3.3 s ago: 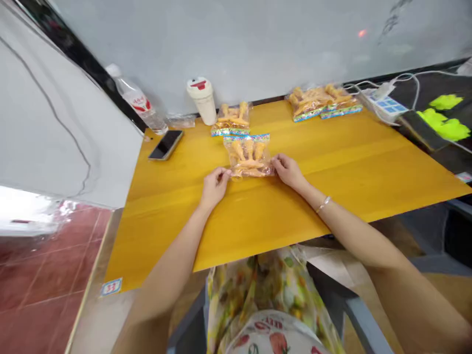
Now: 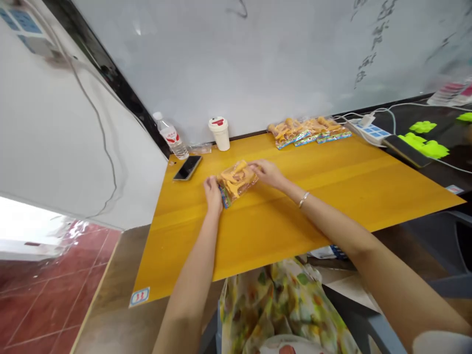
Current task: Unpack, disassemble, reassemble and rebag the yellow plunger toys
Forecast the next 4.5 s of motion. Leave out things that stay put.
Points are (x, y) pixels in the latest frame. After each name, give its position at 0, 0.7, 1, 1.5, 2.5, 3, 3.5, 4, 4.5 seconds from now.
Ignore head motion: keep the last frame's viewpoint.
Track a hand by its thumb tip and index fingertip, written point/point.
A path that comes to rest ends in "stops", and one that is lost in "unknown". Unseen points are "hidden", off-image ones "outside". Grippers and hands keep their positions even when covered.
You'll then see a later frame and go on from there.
clear plastic bag with blue header: (237, 182) (240, 185) (241, 183) (240, 185) (240, 184) (241, 184) (243, 186) (237, 185) (200, 178)
right hand: (251, 168)/(248, 167) (251, 177)/(252, 179) (253, 179)/(256, 176) (256, 173)/(259, 176) (254, 176)/(252, 174) (255, 171)/(248, 173) (253, 176)/(247, 177) (256, 177)/(255, 170) (265, 171)/(266, 166)

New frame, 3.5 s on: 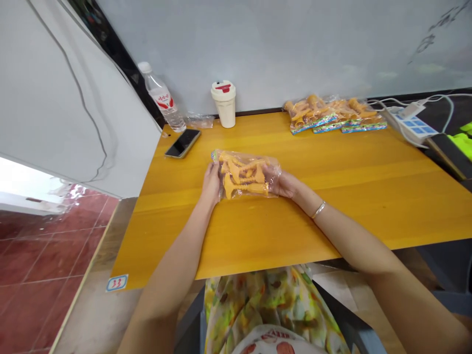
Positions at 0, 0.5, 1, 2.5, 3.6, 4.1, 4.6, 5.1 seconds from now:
clear plastic bag with blue header: (245, 175) (238, 172) (195, 157) hidden (264, 124) stops
yellow T-handle corkscrew: hidden hidden (251, 152) (251, 152) (243, 157) (242, 157) (259, 153) (259, 153)
yellow T-handle corkscrew: hidden hidden hidden (266, 153) (252, 167) (249, 169) (252, 169) (260, 165)
yellow corkscrew cap: hidden hidden (238, 155) (238, 155) (231, 161) (229, 159) (247, 155) (247, 155)
yellow corkscrew cap: hidden hidden hidden (279, 153) (267, 166) (264, 166) (266, 166) (276, 160)
left hand: (221, 156)/(224, 163) (213, 160)/(209, 164) (163, 162)/(159, 165) unknown
right hand: (259, 164)/(251, 165) (263, 166)/(263, 157) (274, 160)/(276, 154) (277, 155)/(276, 150) (269, 162)/(263, 159) (269, 160)/(264, 157) (268, 161)/(263, 158) (268, 162)/(266, 154)

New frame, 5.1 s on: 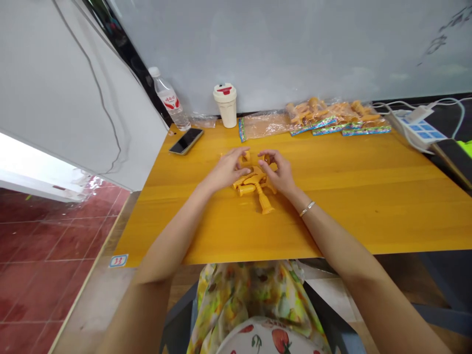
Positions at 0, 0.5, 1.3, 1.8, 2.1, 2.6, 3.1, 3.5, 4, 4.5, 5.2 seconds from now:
yellow T-handle corkscrew: (251, 163) (238, 161) (242, 160) (245, 159) (244, 159) (247, 157) stops
yellow T-handle corkscrew: (249, 177) (249, 177) (249, 177) (249, 177) (249, 177) (249, 177) (249, 177) (244, 184) (250, 168) stops
yellow T-handle corkscrew: (260, 194) (260, 194) (260, 194) (260, 194) (260, 194) (260, 194) (260, 194) (260, 194) (263, 193) (252, 174) (248, 181)
yellow T-handle corkscrew: (253, 188) (253, 188) (253, 188) (253, 188) (253, 188) (253, 188) (253, 188) (253, 188) (253, 188) (253, 188) (258, 201)
yellow corkscrew cap: (263, 158) (224, 157) (229, 161) (234, 161) stops
yellow corkscrew cap: (237, 183) (237, 183) (237, 183) (237, 183) (237, 183) (237, 183) (237, 183) (228, 190) (238, 172) stops
left hand: (246, 170)/(250, 159) (237, 162)/(225, 154) (229, 167)/(229, 157) (235, 161)/(236, 153) (232, 158)/(232, 151) (226, 153)/(226, 158) (240, 167)/(237, 169) (236, 191)/(234, 188) (239, 167)/(240, 162) (231, 160)/(233, 157) (257, 202)/(256, 198)
right hand: (259, 160)/(259, 153) (257, 165)/(253, 162) (251, 175)/(247, 176) (257, 167)/(252, 163) (254, 169)/(251, 166) (259, 166)/(256, 165) (260, 166)/(256, 165) (250, 187)/(248, 181) (255, 181)/(252, 177) (260, 168)/(261, 161) (265, 166)/(262, 164)

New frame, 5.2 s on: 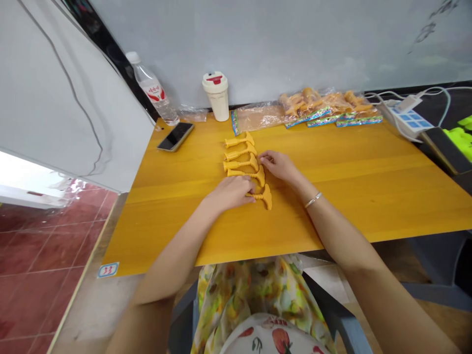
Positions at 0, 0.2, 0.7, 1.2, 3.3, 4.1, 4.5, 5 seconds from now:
yellow T-handle corkscrew: (244, 140) (244, 140) (244, 140) (242, 138) (240, 141) (245, 145) (248, 162) (238, 172)
yellow T-handle corkscrew: (256, 197) (241, 198) stops
yellow corkscrew cap: (231, 143) (231, 143) (231, 143) (229, 141) (227, 143) (224, 148) (226, 163) (217, 170)
left hand: (255, 198)/(254, 194) (246, 164)/(243, 157) (210, 141)/(226, 139) (216, 143)/(225, 139) (213, 147)/(213, 145) (223, 153)/(223, 144) (223, 164)/(225, 158) (205, 156)/(208, 170)
right hand: (261, 160)/(258, 158) (260, 157)/(256, 148) (257, 157)/(253, 148) (254, 144)/(252, 136) (261, 149)/(261, 143) (268, 140)/(261, 140) (249, 156)/(248, 160) (240, 178)/(235, 184)

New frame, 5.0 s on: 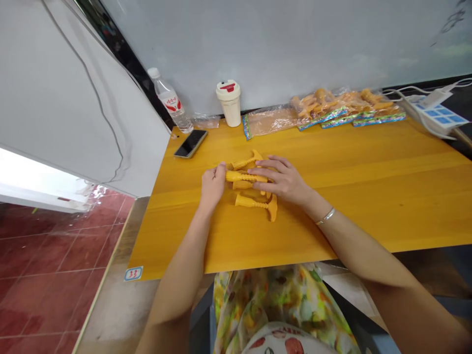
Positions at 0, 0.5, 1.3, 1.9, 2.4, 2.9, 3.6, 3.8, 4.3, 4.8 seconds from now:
yellow T-handle corkscrew: (256, 178) (266, 173) (280, 146) (294, 151) (285, 146) stops
yellow T-handle corkscrew: (251, 159) (251, 159) (251, 159) (251, 159) (251, 159) (251, 159) (253, 159) (253, 163) (268, 171) (265, 172)
yellow corkscrew cap: (234, 176) (243, 172) (219, 149) (233, 154) stops
yellow corkscrew cap: (237, 165) (237, 165) (237, 165) (237, 165) (237, 165) (237, 165) (239, 165) (236, 165) (247, 170) (245, 171)
left hand: (222, 163)/(225, 176) (235, 161)/(235, 169) (213, 142)/(212, 156) (235, 156)/(233, 151) (235, 155)/(231, 148) (226, 147)/(222, 145) (243, 170)/(240, 163) (239, 170)/(237, 162) (249, 174)/(247, 166) (242, 164)/(240, 169)
right hand: (258, 184)/(252, 190) (264, 164)/(258, 163) (284, 150)/(279, 151) (296, 144)/(299, 140) (288, 139)/(292, 133) (267, 153)/(263, 147) (254, 189)/(248, 188) (263, 177)/(256, 174) (271, 169)/(267, 166) (271, 176)/(267, 177)

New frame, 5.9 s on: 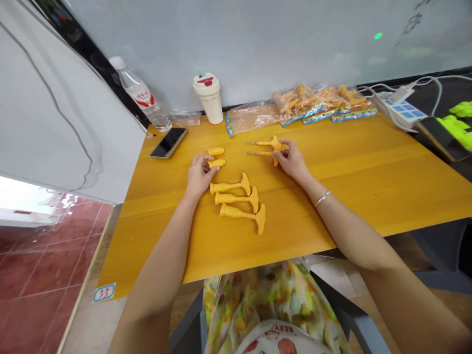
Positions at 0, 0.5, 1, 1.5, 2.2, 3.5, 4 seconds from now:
yellow T-handle corkscrew: (239, 185) (239, 185) (239, 185) (239, 185) (245, 175) (258, 165) (259, 168)
yellow corkscrew cap: (218, 188) (218, 188) (218, 188) (219, 187) (223, 182) (219, 173) (218, 172)
left hand: (218, 168)/(213, 161) (216, 167)/(210, 159) (215, 165)/(208, 156) (228, 191)/(225, 187) (232, 173)/(233, 178) (222, 177)/(222, 170) (221, 175)/(222, 168)
right hand: (273, 152)/(278, 144) (276, 153)/(280, 142) (248, 178)/(243, 167) (252, 175)/(246, 167) (253, 176)/(248, 179) (265, 170)/(255, 173) (270, 170)/(255, 164)

